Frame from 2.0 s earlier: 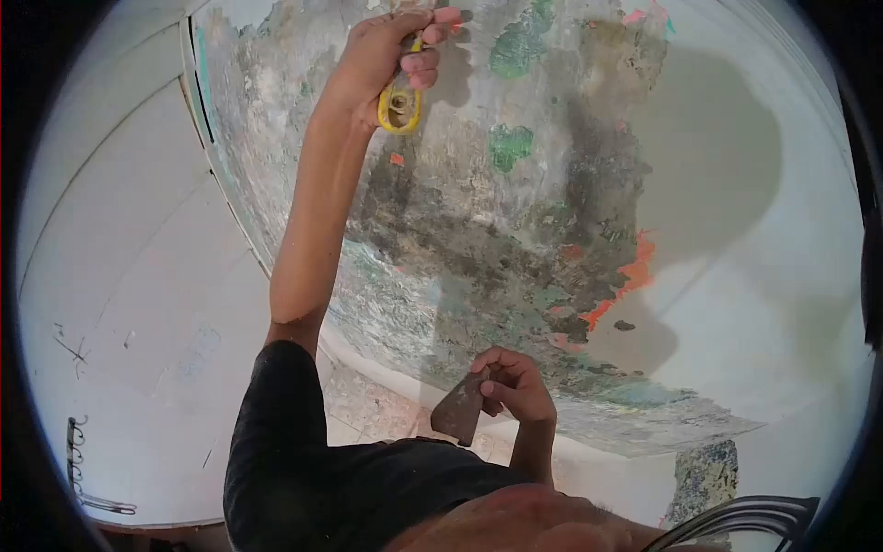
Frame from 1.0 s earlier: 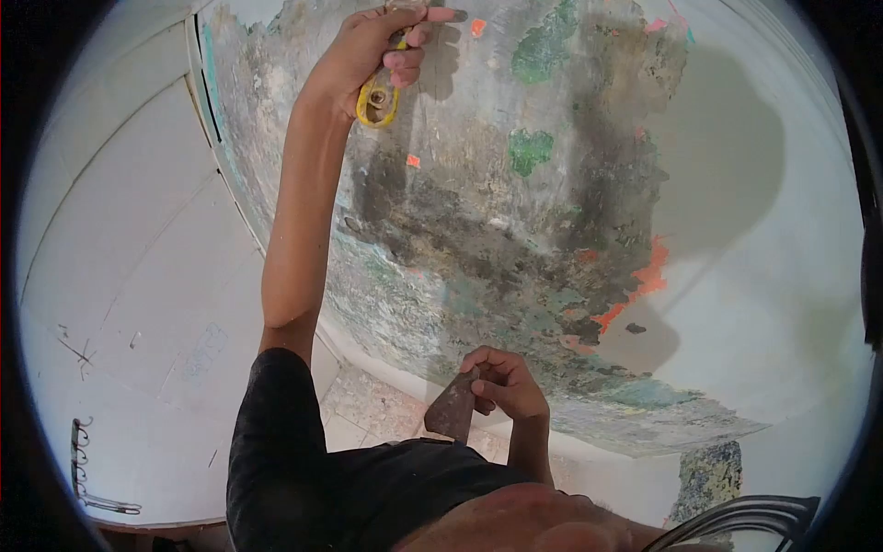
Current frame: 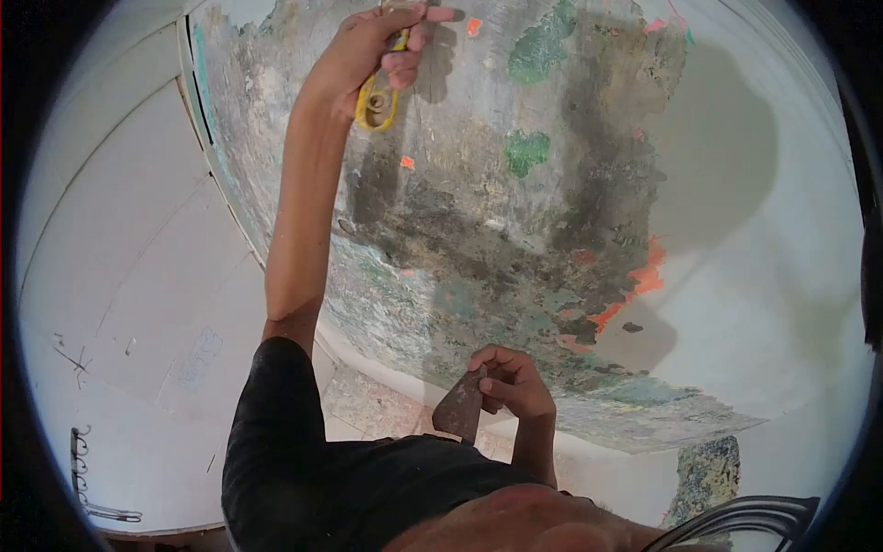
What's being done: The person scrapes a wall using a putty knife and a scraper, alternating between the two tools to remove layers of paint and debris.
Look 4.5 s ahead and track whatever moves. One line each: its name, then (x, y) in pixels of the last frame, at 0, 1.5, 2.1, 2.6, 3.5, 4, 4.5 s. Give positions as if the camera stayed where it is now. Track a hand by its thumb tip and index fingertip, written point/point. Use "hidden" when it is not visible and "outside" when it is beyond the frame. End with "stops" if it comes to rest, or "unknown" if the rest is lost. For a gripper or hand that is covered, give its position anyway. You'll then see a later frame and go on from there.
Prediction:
yellow-handled putty knife: (396, 44) (350, 9) (360, 0) (367, 7) (410, 32) (444, 20) (466, 29)
rusty metal scraper blade: (461, 404) (432, 431) (428, 439) (436, 446) (483, 453) (482, 454) (477, 459)
left hand: (417, 8)/(447, 13) outside outside outside (434, 16)/(430, 13) (489, 15)/outside outside
right hand: (484, 385)/(475, 372) (448, 406)/(437, 392) (448, 421)/(438, 405) (456, 428)/(447, 414) (506, 434)/(497, 419) (502, 433)/(492, 419) (495, 436)/(486, 424)

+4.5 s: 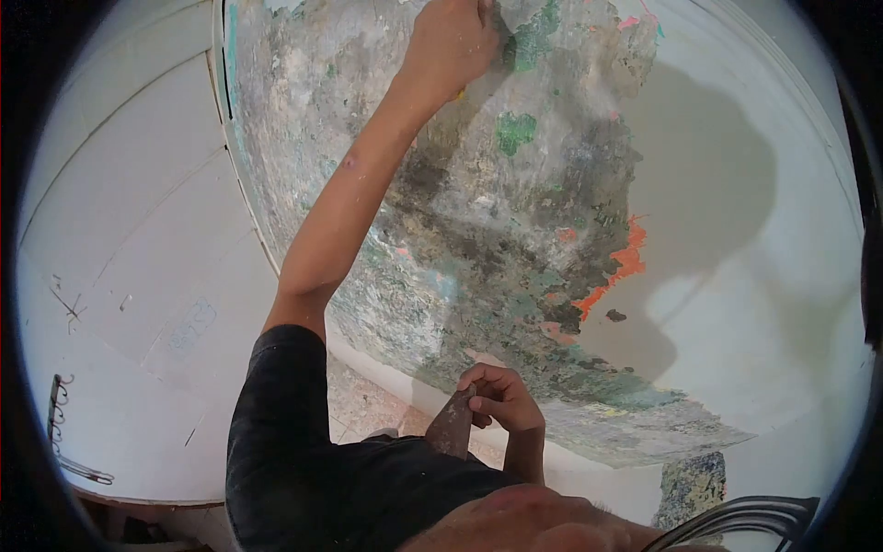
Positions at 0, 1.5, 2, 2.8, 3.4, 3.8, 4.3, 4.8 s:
yellow-handled putty knife: (466, 22) hidden hidden (413, 6) outside hidden hidden hidden
rusty metal scraper blade: (451, 422) (444, 440) (444, 444) (450, 447) (467, 441) (454, 420) (433, 420) (417, 425)
left hand: outside outside outside outside outside outside outside (397, 2)/outside
right hand: (470, 400)/(462, 387) (465, 419)/(456, 404) (465, 425)/(457, 410) (472, 430)/(464, 415) (485, 420)/(476, 407) (473, 401)/(462, 388) (452, 397)/(443, 386) (436, 404)/(426, 391)

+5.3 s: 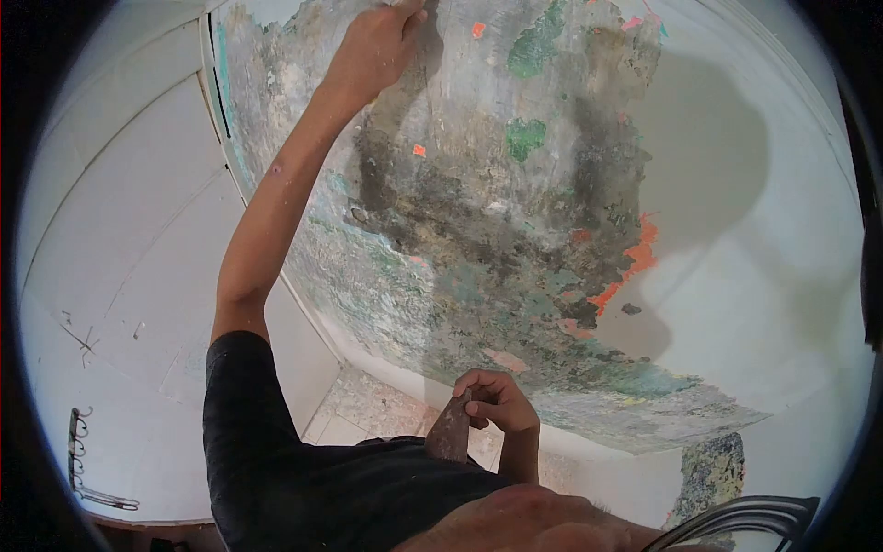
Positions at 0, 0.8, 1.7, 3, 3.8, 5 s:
yellow-handled putty knife: (406, 14) (418, 12) hidden (403, 17) (426, 18) (434, 12)
left hand: (415, 13)/outside (421, 4)/(414, 9) (433, 11)/(435, 4) (421, 10)/outside (435, 13)/outside outside

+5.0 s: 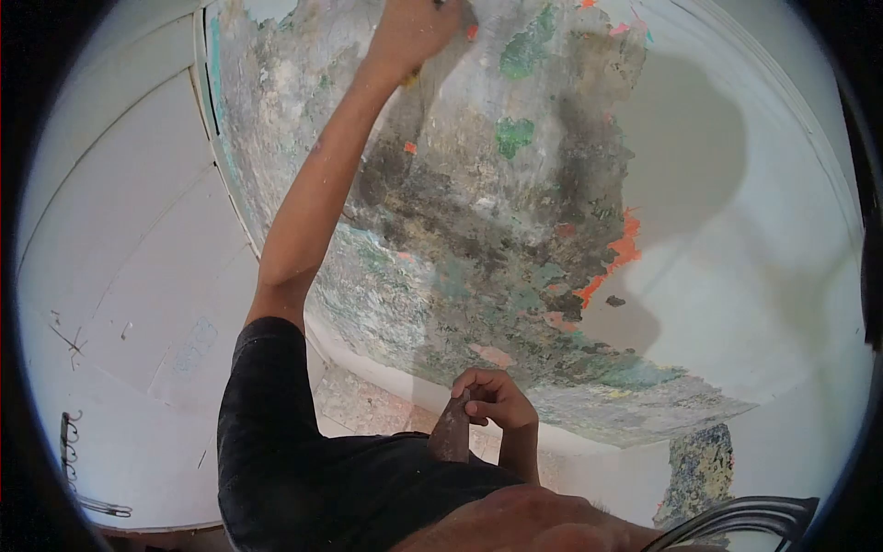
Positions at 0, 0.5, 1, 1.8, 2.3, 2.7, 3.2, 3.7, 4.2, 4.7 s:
yellow-handled putty knife: (433, 14) (490, 284) (490, 315) (509, 268) (633, 163) (644, 112) (637, 69) (630, 76) (631, 89) (630, 71)
rusty metal scraper blade: (451, 428) (469, 372) (477, 390) (464, 332) (438, 328) (420, 320) (430, 323) (452, 337) (455, 343) (445, 338)
left hand: (462, 0)/outside (504, 284)/(507, 298) (497, 317)/(515, 308) (464, 333)/(455, 316) (438, 332)/(429, 318) (418, 322)/(410, 309) (428, 325)/(421, 309) (446, 341)/(441, 324) (449, 345)/(443, 328) (439, 341)/(433, 327)
right hand: (466, 404)/(455, 391) (498, 346)/(479, 344) (460, 366)/(463, 357) (479, 302)/(478, 302) (616, 196)/(636, 154) (642, 131)/(650, 86) (648, 103)/(635, 53) (633, 110)/(627, 63) (627, 119)/(631, 72) (617, 91)/(628, 44)

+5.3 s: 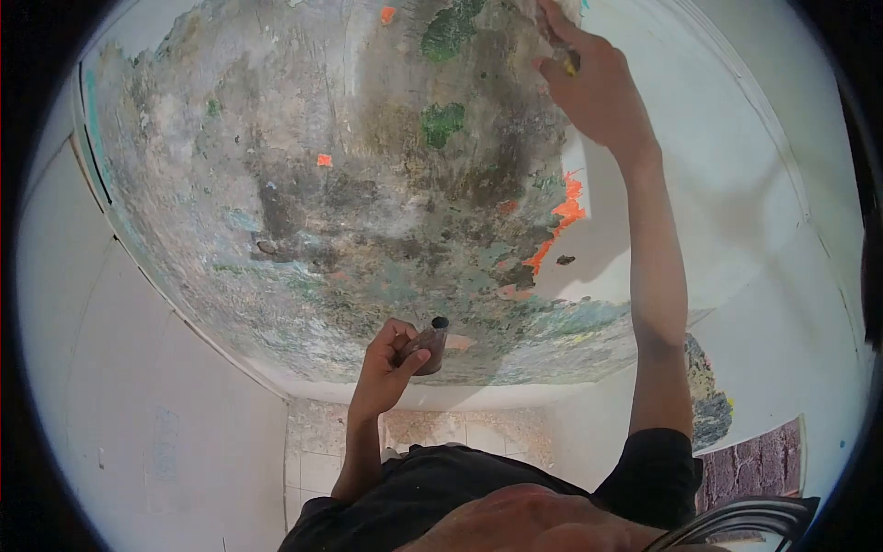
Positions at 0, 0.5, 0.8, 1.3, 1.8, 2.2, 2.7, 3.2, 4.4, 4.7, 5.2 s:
yellow-handled putty knife: (555, 33) (544, 36) (535, 40) (520, 34) (533, 36) (554, 34) (576, 47) (597, 46) (587, 38) (576, 32) (580, 30)
rusty metal scraper blade: (429, 348) (427, 354) (437, 359) (428, 363) (414, 361) (423, 360) (428, 361) (442, 355) (448, 346) (436, 346) (434, 347)
left hand: (423, 354)/(414, 341) (420, 365)/(411, 352) (430, 363)/(419, 349) (421, 366)/(410, 353) (407, 365)/(396, 352) (417, 366)/(408, 351) (423, 365)/(412, 351) (437, 360)/(427, 345) (443, 348)/(434, 333) (431, 349)/(422, 337) (428, 351)/(417, 336)
right hand: (551, 55)/outside (544, 57)/(550, 1) (534, 59)/outside (519, 47)/outside (529, 55)/outside (555, 61)/(564, 6) (574, 76)/(576, 9) (596, 71)/(584, 3) (603, 64)/outside (596, 62)/outside (592, 54)/outside

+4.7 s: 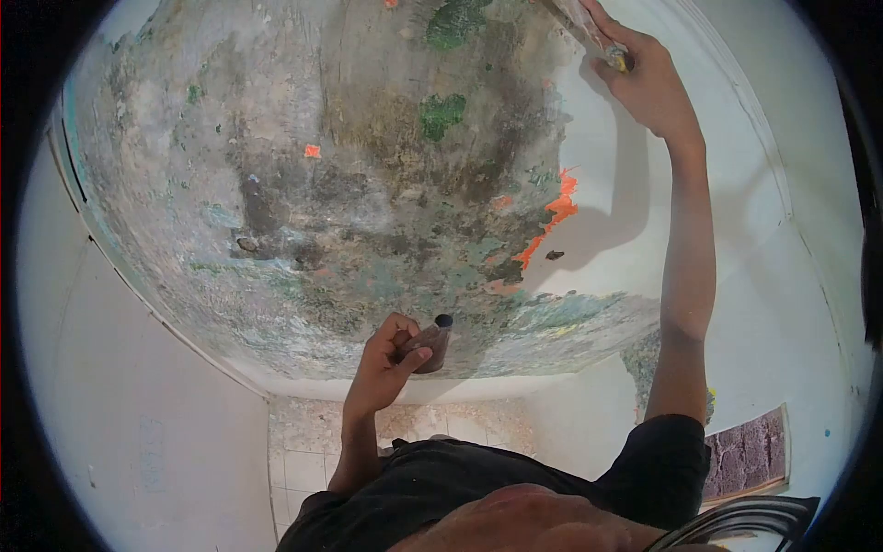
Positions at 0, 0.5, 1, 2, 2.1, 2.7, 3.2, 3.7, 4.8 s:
yellow-handled putty knife: (592, 32) (597, 31) (602, 33) (598, 41) (592, 39) (637, 92) (623, 68) (581, 55) (528, 43)
rusty metal scraper blade: (432, 346) (430, 348) (436, 342) (486, 349) (489, 352) (475, 354) (482, 345) (475, 347) (448, 349)
left hand: (427, 350)/(418, 338) (424, 351)/(413, 337) (428, 346)/(417, 332) (479, 353)/(472, 339) (481, 355)/(474, 342) (472, 357)/(462, 346) (479, 348)/(470, 336) (469, 349)/(460, 338) (444, 354)/(434, 341)
right hand: (609, 64)/outside (607, 56)/outside (606, 53)/outside (588, 50)/outside (590, 53)/outside (625, 72)/(604, 64) (617, 33)/(580, 30) (593, 14)/(574, 12) (548, 8)/(520, 2)

